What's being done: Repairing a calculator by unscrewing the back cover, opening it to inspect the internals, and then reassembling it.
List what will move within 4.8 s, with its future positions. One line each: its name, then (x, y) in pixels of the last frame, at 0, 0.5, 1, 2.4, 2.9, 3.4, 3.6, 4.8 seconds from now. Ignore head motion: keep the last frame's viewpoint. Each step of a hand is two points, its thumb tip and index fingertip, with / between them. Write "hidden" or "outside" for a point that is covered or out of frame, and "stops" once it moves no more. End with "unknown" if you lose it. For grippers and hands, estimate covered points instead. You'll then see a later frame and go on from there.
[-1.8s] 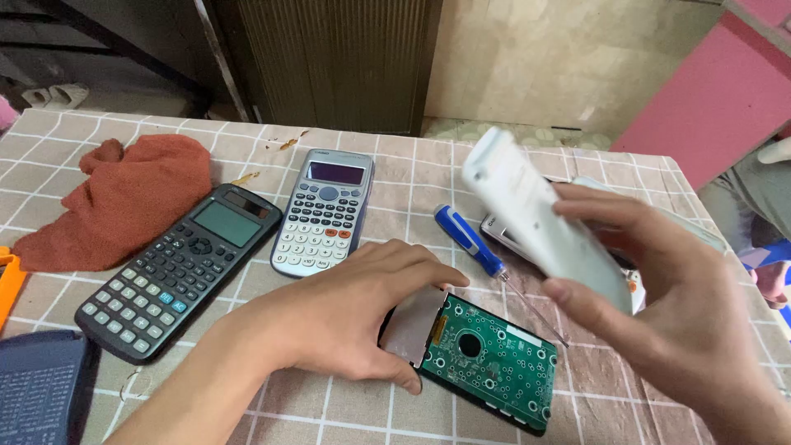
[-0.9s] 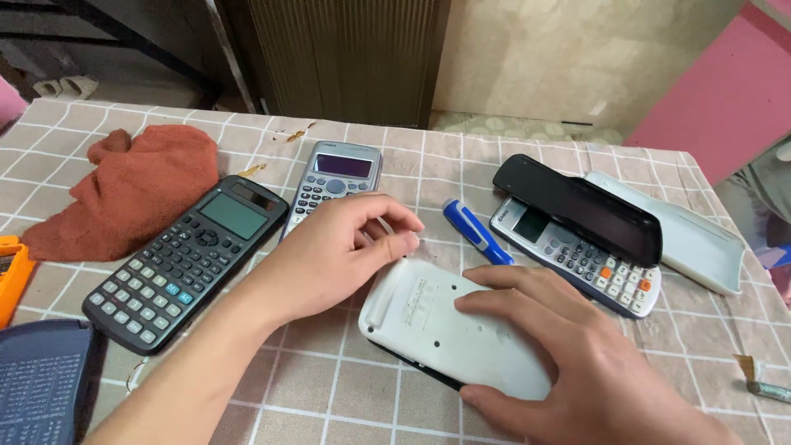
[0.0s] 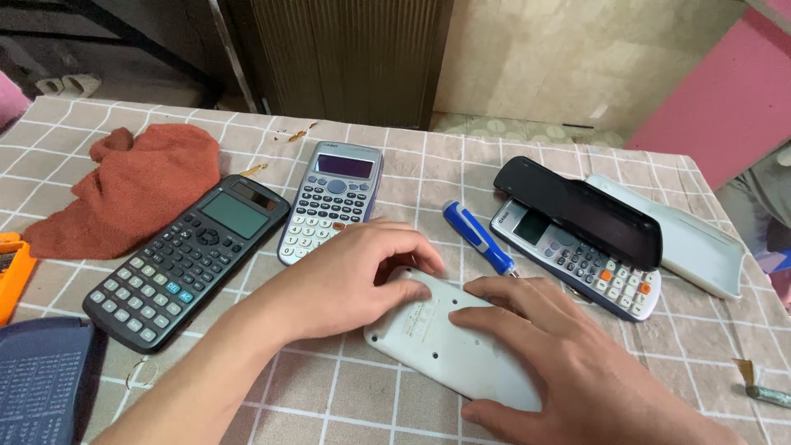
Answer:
white calculator back cover: (457, 344) (451, 355) (464, 358) (438, 354) stops
blue and grey screwdriver: (494, 255) (494, 255) (494, 255) (641, 191) (586, 210) (582, 211) (582, 211) (609, 247)
left hand: (426, 294)/(440, 279) (426, 339)/(425, 312) (432, 352)/(439, 316) (452, 385)/(474, 328) stops
right hand: (462, 411)/(453, 321) (472, 424)/(454, 311) (535, 284)/(528, 258) (574, 239)/(558, 240) (521, 278)/(523, 276) (520, 278)/(524, 278) (521, 279)/(522, 279) (507, 308)/(534, 312)

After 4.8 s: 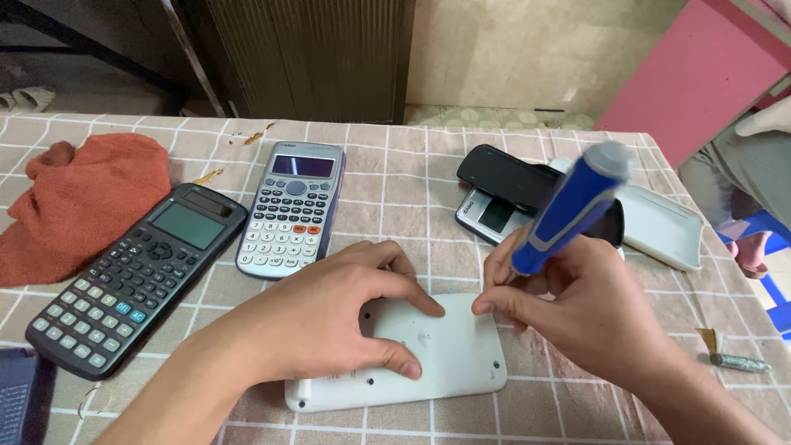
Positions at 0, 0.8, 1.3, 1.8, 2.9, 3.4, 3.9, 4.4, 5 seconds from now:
blue and grey screwdriver: (551, 231) (561, 245) (552, 223) (570, 235) (572, 249) (550, 220) (594, 240) (562, 236) (549, 215)
right hand: (471, 298)/(497, 300) (480, 304)/(506, 303) (491, 296)/(486, 293) (476, 301)/(499, 307) (495, 296)/(493, 298) (473, 288)/(493, 285) (499, 293)/(478, 259) (484, 298)/(491, 309) (470, 290)/(501, 291)

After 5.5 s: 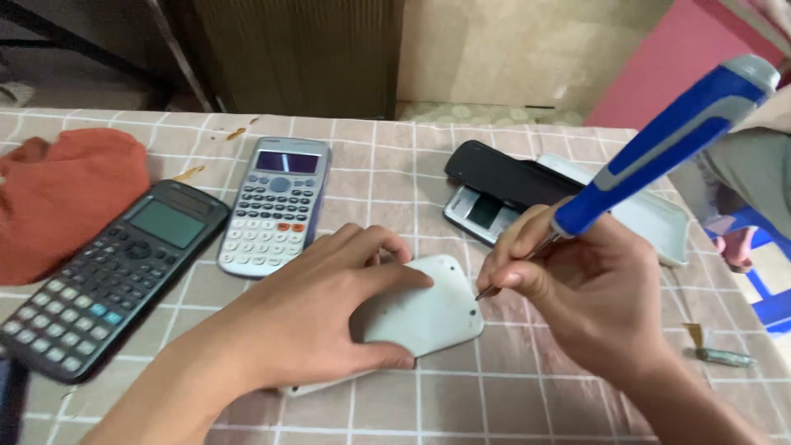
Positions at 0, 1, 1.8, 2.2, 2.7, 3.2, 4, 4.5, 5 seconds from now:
blue and grey screwdriver: (622, 179) (546, 183) (551, 223) (554, 207) (543, 201) (575, 210) (553, 204) (569, 216) (563, 210)
left hand: (408, 370)/(427, 293) (405, 356)/(419, 280) stops
right hand: (501, 273)/(522, 263) (470, 267)/(487, 260) (457, 297)/(489, 284) (459, 286)/(480, 269) (486, 272)/(467, 241) (483, 265)/(494, 267) (473, 277)/(492, 275) (466, 285)/(493, 269) (483, 279)/(473, 264)

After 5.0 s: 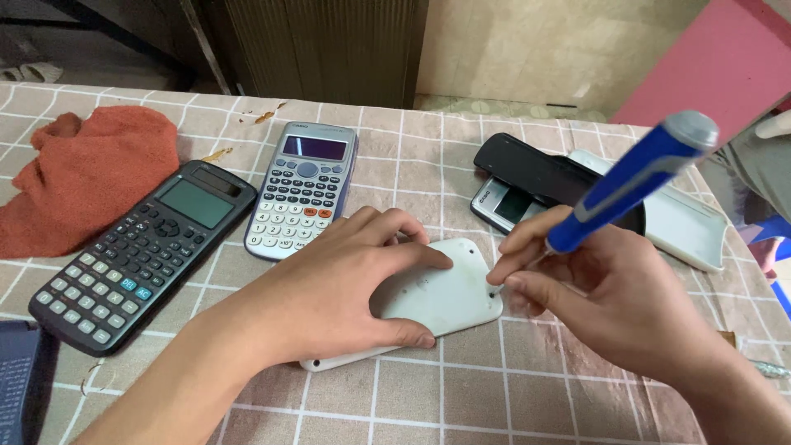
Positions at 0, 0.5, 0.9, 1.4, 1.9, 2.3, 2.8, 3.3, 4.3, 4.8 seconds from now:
white calculator back cover: (405, 303) (405, 303) (404, 304) (405, 303) (405, 304) (405, 304) (404, 303) (402, 303) (480, 366) (478, 363)
blue and grey screwdriver: (603, 205) (604, 204) (636, 232) (607, 208) (608, 208) (616, 217) (604, 223) (599, 209) (614, 212) (574, 223)
left hand: (430, 351)/(445, 270) (429, 350)/(444, 272) (429, 349)/(444, 269) (431, 349)/(446, 268) (429, 348)/(445, 270) (431, 348)/(446, 268) (430, 348)/(447, 273) (429, 339)/(442, 266) (437, 383)/(451, 314) (438, 366)/(453, 318)
right hand: (513, 274)/(504, 258) (491, 289)/(510, 269) (523, 274)/(521, 253) (517, 271)/(507, 281) (500, 273)/(514, 269) (528, 268)/(522, 246) (507, 280)/(508, 279) (495, 276)/(513, 278) (501, 284)/(510, 253) (480, 287)/(489, 259)

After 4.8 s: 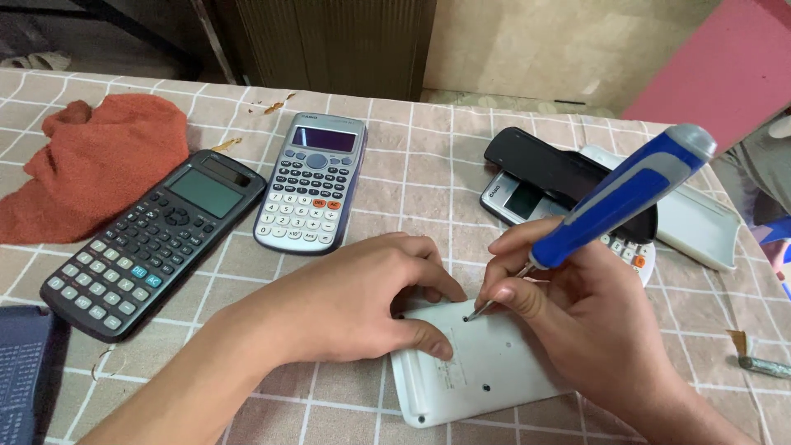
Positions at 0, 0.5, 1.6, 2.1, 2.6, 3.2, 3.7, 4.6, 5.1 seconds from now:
blue and grey screwdriver: (588, 219) (593, 227) (613, 289) (592, 319) (598, 298) (590, 280) (590, 262) (601, 267) (606, 237)
right hand: (491, 281)/(500, 253) (488, 288)/(497, 260) (497, 324)/(471, 258) (495, 320)/(475, 332) (499, 313)/(473, 323) (472, 319)/(473, 317) (473, 308)/(456, 312) (481, 315)/(474, 309) (503, 301)/(482, 259)

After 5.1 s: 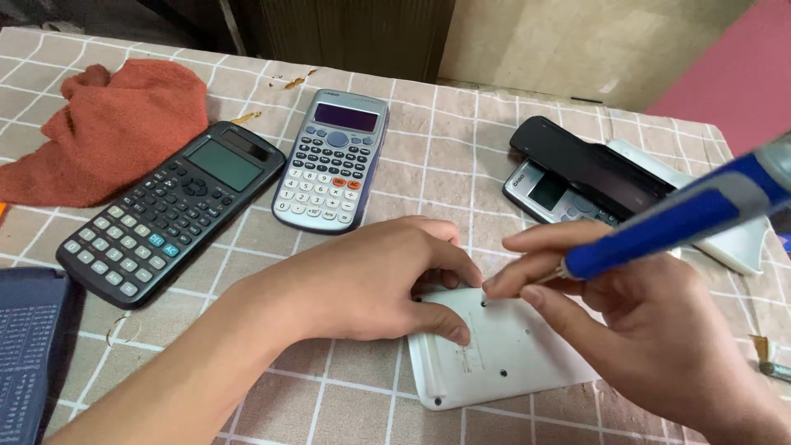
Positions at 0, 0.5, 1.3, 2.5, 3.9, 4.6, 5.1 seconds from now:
white calculator back cover: (503, 342) (504, 342) (504, 343) (509, 344) (509, 347) (512, 354) (516, 360)
blue and grey screwdriver: (646, 230) (656, 269) (636, 206) (630, 182) stops
left hand: (469, 342)/(479, 296) (469, 342)/(480, 296) (469, 347)/(480, 292) (490, 326)/(483, 316) (478, 298)/(481, 312) (486, 307)/(475, 319) (495, 380)/(479, 316)
right hand: (529, 291)/(510, 247) (525, 299)/(507, 227) (527, 273)/(537, 249) (536, 247)/(546, 214) stops

